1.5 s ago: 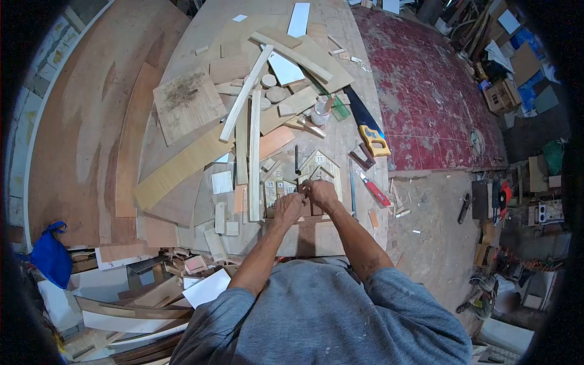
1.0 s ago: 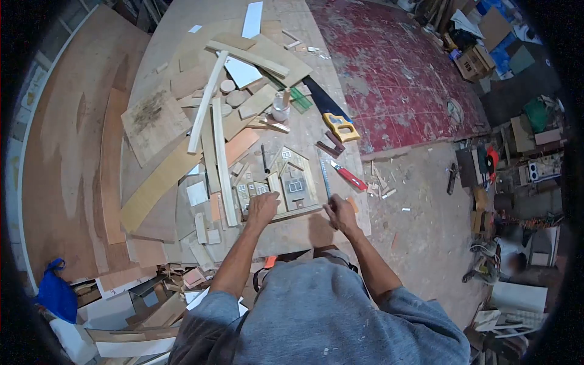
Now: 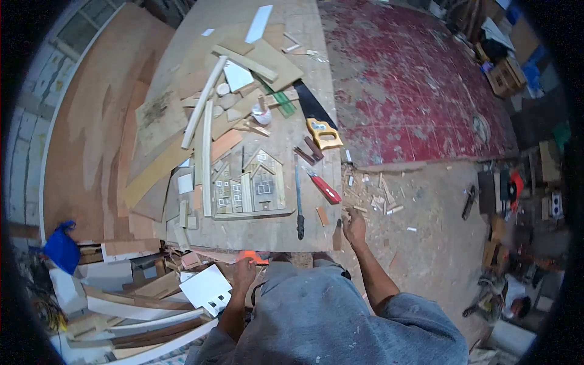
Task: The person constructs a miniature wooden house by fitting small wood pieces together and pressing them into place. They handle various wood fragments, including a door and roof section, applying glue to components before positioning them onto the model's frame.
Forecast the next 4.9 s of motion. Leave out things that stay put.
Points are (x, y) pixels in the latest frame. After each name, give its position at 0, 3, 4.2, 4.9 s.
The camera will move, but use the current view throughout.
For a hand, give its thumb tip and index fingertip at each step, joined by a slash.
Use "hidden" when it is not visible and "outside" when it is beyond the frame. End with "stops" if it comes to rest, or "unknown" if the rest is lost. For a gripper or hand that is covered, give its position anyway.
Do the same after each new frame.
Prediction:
small brown wood block: hidden (313, 51) (305, 117) (303, 114)
left hand: (254, 262)/(251, 259) (198, 235)/(195, 236) (195, 260)/(194, 260) (206, 254)/(204, 251)
right hand: (344, 218)/(345, 211) (316, 48)/(311, 46) (305, 122)/(305, 125) (304, 195)/(310, 194)

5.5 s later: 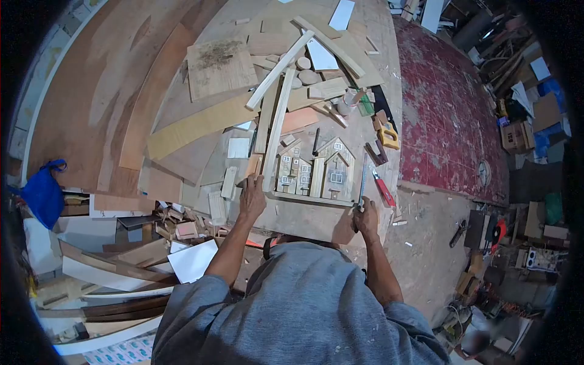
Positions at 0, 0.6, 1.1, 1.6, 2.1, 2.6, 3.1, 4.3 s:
left hand: (260, 194)/(260, 179) (275, 179)/(276, 168) (279, 172)/(281, 165) (280, 171)/(281, 164) (315, 190)/(318, 179) (316, 190)/(321, 179) (314, 196)/(313, 180) (271, 193)/(272, 180)
right hand: (357, 208)/(364, 196) (355, 192)/(358, 182) (355, 187)/(352, 183) (353, 185)/(351, 184) (357, 186)/(361, 180) (361, 189)/(364, 184) (368, 200)/(370, 194) (353, 226)/(355, 226)

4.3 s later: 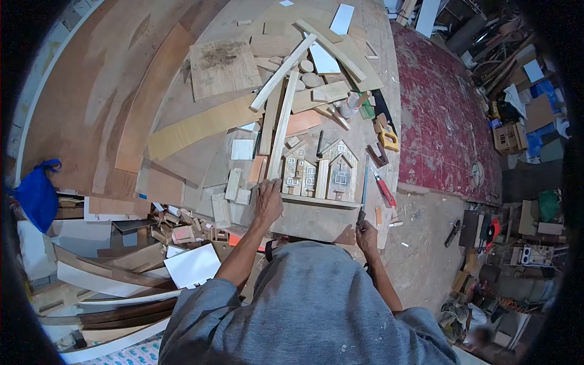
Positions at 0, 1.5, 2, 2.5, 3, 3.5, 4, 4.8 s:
left hand: (278, 195)/(278, 181) (279, 188)/(281, 179) (241, 201)/(237, 194) (202, 205)/(192, 207) (200, 200)/(186, 210) (201, 206)/(186, 211) (235, 214)/(228, 209) (272, 178)/(273, 167)
right hand: (358, 226)/(359, 226) (359, 222)/(360, 221) (357, 221)/(357, 219) (323, 181)/(326, 180) (318, 181)/(323, 180) (331, 185)/(337, 183) (362, 216)/(363, 217) (314, 148)/(313, 141)

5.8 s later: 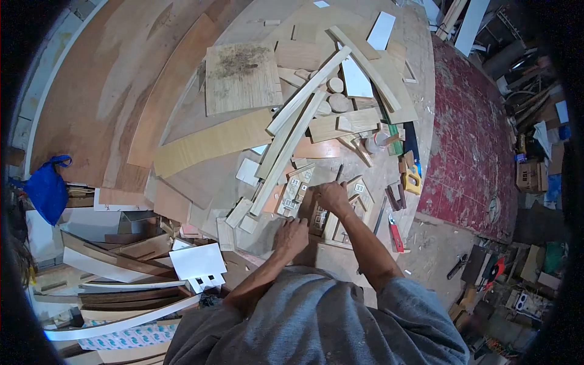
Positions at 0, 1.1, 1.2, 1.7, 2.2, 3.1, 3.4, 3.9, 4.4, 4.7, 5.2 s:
small house facade panel with two large white windows: (318, 215) (309, 224) (311, 236) (325, 257) (351, 272) (354, 279) (346, 281) (307, 265) (282, 253) (281, 253) (290, 268)
small orange-brown veneer strip: (383, 259) (383, 259) (383, 259) (384, 259) (367, 261) (362, 262) (354, 264) (379, 279) (381, 271) stops
left hand: (304, 228)/(302, 225) (297, 208)/(311, 205) (298, 217)/(314, 215) (312, 241)/(328, 242) (341, 260)/(348, 255) (341, 264)/(348, 257) (333, 266)/(342, 260) (296, 248)/(303, 243) (274, 234)/(282, 231) (272, 235)/(281, 231) (284, 251)/(292, 250)
right hand: (316, 193)/(322, 190) (312, 203)/(313, 200) (312, 213)/(314, 209) (386, 267)/(392, 264) (377, 270)/(375, 269) (368, 270)/(367, 268) (360, 271)/(359, 270) (381, 276)/(380, 276) (383, 273)/(386, 271) (365, 261)/(369, 255) (345, 274)/(345, 266)

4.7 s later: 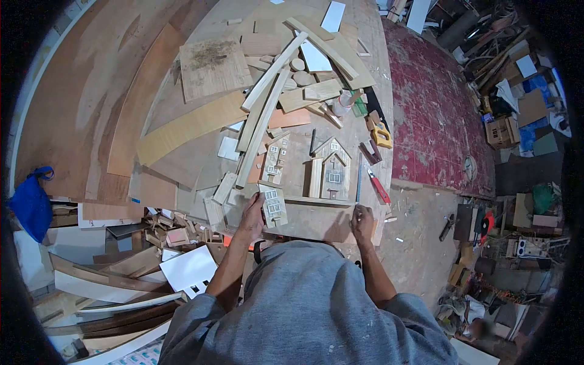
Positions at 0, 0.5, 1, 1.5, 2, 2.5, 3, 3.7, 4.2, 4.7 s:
small house facade panel with two large white windows: (274, 206) (285, 225) (301, 231) (309, 227) (305, 222) stops
white square panel: (229, 149) (229, 149) (229, 149) (229, 149) (229, 149) (232, 145) (286, 170) (291, 176) (323, 227) (345, 222)
left hand: (262, 194)/(269, 191) (276, 213)/(284, 213) (287, 226)/(290, 221) (290, 224)/(287, 224) (233, 168)/(228, 159) (234, 157)/(220, 137) (282, 174)/(281, 172) (288, 181)/(288, 178) (297, 222)/(299, 225) (255, 172)/(245, 163)
right hand: (356, 213)/(358, 206) (340, 226)/(338, 218) (366, 237)/(362, 232) (379, 239)/(376, 234) (369, 235)/(368, 230) (361, 241)/(361, 236) (358, 230)/(357, 223) (357, 236)/(358, 231) (335, 225)/(334, 221) (356, 220)/(354, 215)

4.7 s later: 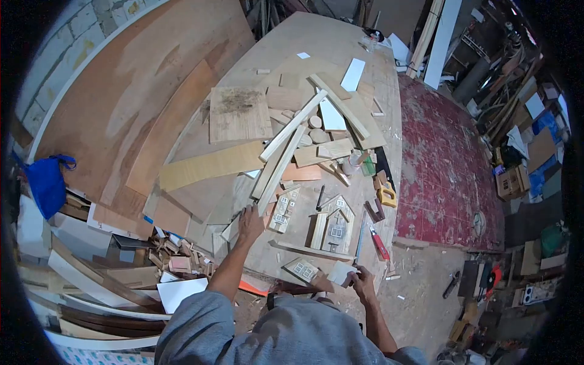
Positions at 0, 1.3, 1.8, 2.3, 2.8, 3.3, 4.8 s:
small house facade panel with two large white windows: (302, 269) (302, 269) (302, 269) (302, 269) (302, 269) (297, 269) (318, 300)
white square panel: (342, 274) (335, 231) (308, 153) stops
peach rectangular laminate sheet with dark back: (301, 172) (278, 151) (282, 194) (329, 278) (328, 272) (319, 282) (336, 291)
left hand: (263, 218)/(256, 208) (277, 148)/(273, 152) (276, 190)/(279, 197) (312, 271)/(321, 260) (296, 277)/(289, 275) (290, 270)/(291, 272) (312, 293)/(310, 283)
right hand: (352, 272)/(351, 268) (345, 224)/(345, 220) (293, 184)/(289, 187) (337, 277)/(336, 269) (332, 269)/(331, 266) (326, 276)/(328, 278) (340, 288)/(343, 281)

